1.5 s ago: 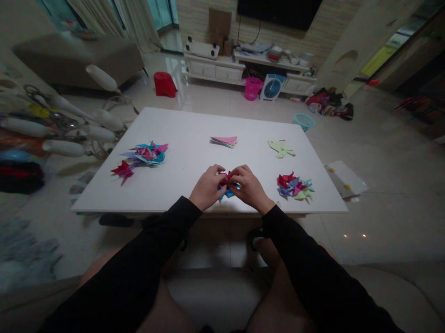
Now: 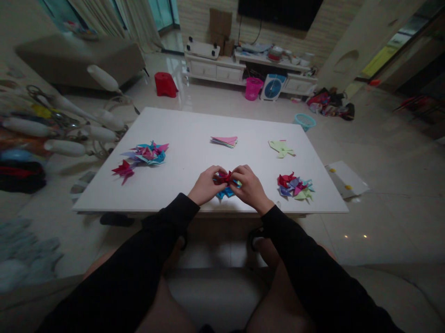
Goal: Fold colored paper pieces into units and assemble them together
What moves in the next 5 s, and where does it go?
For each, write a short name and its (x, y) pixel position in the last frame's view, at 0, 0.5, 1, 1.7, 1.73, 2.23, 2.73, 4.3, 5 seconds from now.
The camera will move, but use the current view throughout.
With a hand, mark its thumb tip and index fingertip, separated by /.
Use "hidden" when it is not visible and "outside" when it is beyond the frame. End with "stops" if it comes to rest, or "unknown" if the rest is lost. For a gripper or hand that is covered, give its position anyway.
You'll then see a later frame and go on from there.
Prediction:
dark red folded paper unit: (225, 178) (227, 177) (226, 177) (250, 171) (256, 168) (327, 188) (314, 194) stops
left hand: (226, 184)/(227, 177) (228, 184)/(228, 178) (229, 185)/(228, 179) (233, 183)/(233, 174) (233, 182)/(233, 174) (231, 178)/(232, 174) (224, 179)/(228, 178) (169, 146)/(170, 144) (209, 156)/(210, 152)
right hand: (229, 183)/(228, 183) (229, 181)/(228, 184) (229, 183)/(229, 186) (253, 172)/(254, 176) (260, 170)/(261, 173) (329, 187)/(329, 190) (316, 186)/(318, 189) (176, 169)/(172, 167) (220, 169)/(209, 170)

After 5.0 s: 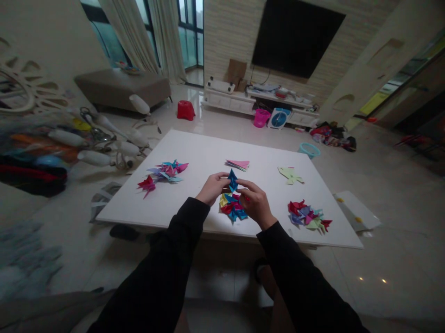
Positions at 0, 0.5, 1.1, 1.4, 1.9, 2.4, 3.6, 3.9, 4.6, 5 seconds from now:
blue folded paper unit: (233, 181) (272, 189) (263, 190) (258, 190) (255, 191) (257, 194) (257, 194) (259, 196) (258, 197) (262, 199)
left hand: (234, 182)/(234, 178) (262, 187)/(261, 183) (253, 193)/(251, 186) (250, 193)/(250, 187) (248, 192)/(250, 187) (249, 190)/(252, 185) (247, 194)/(252, 192) (245, 194)/(247, 195) (246, 196)/(248, 198) (245, 196)/(248, 199)
right hand: (243, 194)/(233, 194) (264, 191)/(264, 188) (256, 192)/(256, 192) (254, 192)/(253, 192) (253, 192)/(252, 193) (253, 194)/(252, 195) (252, 194)/(250, 195) (251, 194)/(250, 197) stops

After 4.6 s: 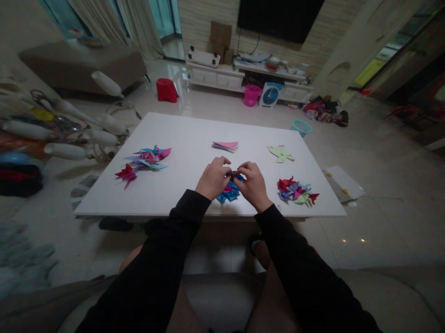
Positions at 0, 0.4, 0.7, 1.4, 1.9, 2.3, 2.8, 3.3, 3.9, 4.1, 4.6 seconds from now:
blue folded paper unit: (236, 174) (239, 176) (238, 178) (239, 182) (274, 177) (292, 175) (266, 175) (245, 195) stops
bright red folded paper unit: (282, 184) (282, 184) (282, 184) (282, 184) (282, 184) (282, 184) (282, 184) (282, 184) (281, 183) (279, 183) (264, 184)
left hand: (229, 176)/(232, 178) (229, 177)/(232, 179) (230, 177)/(232, 180) (233, 180)/(234, 184) (249, 178)/(253, 175) (243, 177)/(248, 173) (229, 167)/(232, 164) (227, 167)/(231, 165) (230, 170)/(233, 168) (230, 170)/(233, 169) (215, 161)/(217, 159)
right hand: (235, 176)/(234, 179) (234, 176)/(233, 180) (234, 178)/(233, 180) (236, 182)/(235, 184) (277, 177)/(277, 178) (296, 177)/(295, 177) (270, 176)/(268, 176) (247, 195)/(247, 194) (283, 186)/(284, 185) (278, 184)/(281, 183) (265, 184)/(267, 184)

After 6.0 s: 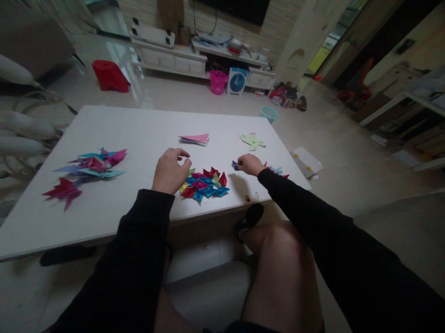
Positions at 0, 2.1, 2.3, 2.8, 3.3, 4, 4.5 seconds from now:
dark red folded paper unit: (286, 177) (291, 166) (259, 151) (220, 167) (216, 172) stops
lavender folded paper unit: (236, 166) (204, 168) stops
magenta paper crane: (69, 191) (69, 191) (69, 191) (69, 191) (69, 191) (65, 186) (80, 183)
left hand: (187, 161)/(190, 159) (188, 165)/(190, 165) (183, 164)/(186, 164) (170, 165)/(174, 166) (172, 172)/(176, 173) (103, 190)/(88, 190) (107, 180)/(100, 183)
right hand: (240, 167)/(240, 167) (291, 164)/(291, 165) (261, 153)/(261, 156) (221, 167)/(222, 168) (211, 168)/(212, 172) (193, 194)/(194, 197) (196, 190)/(197, 193)

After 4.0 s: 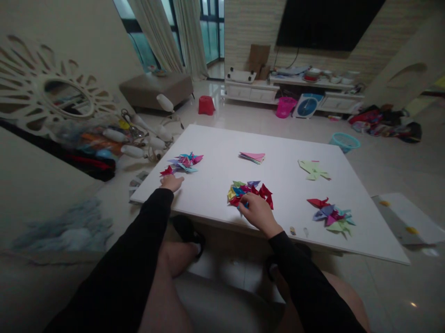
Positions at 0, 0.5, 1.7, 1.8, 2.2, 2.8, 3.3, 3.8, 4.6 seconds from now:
magenta paper crane: (170, 171) (176, 172) (243, 191) (243, 191) (244, 191) (244, 191) (246, 190) stops
left hand: (185, 179)/(178, 177) (190, 174)/(185, 175) (239, 190)/(242, 190) (239, 190)/(242, 190) stops
right hand: (241, 203)/(241, 207) (244, 201)/(244, 204) (246, 193)/(242, 193) (246, 193)/(243, 193) (247, 193)/(245, 194) (246, 194)/(245, 193) (248, 192)/(246, 193) stops

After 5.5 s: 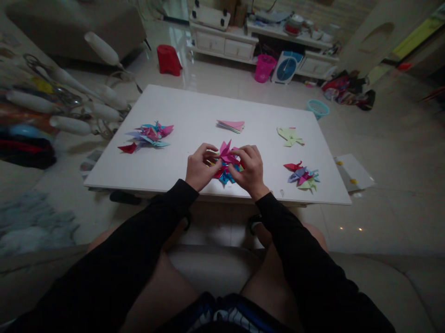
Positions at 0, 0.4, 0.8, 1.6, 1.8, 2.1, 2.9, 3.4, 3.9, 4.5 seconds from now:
right hand: (230, 161)/(229, 157) (238, 153)/(239, 148) (227, 160)/(229, 152) (229, 159)/(230, 155) (231, 158)/(232, 153) (231, 157)/(232, 151) (231, 158)/(236, 143) (230, 158)/(229, 156) (232, 156)/(235, 150) (232, 161)/(232, 159)

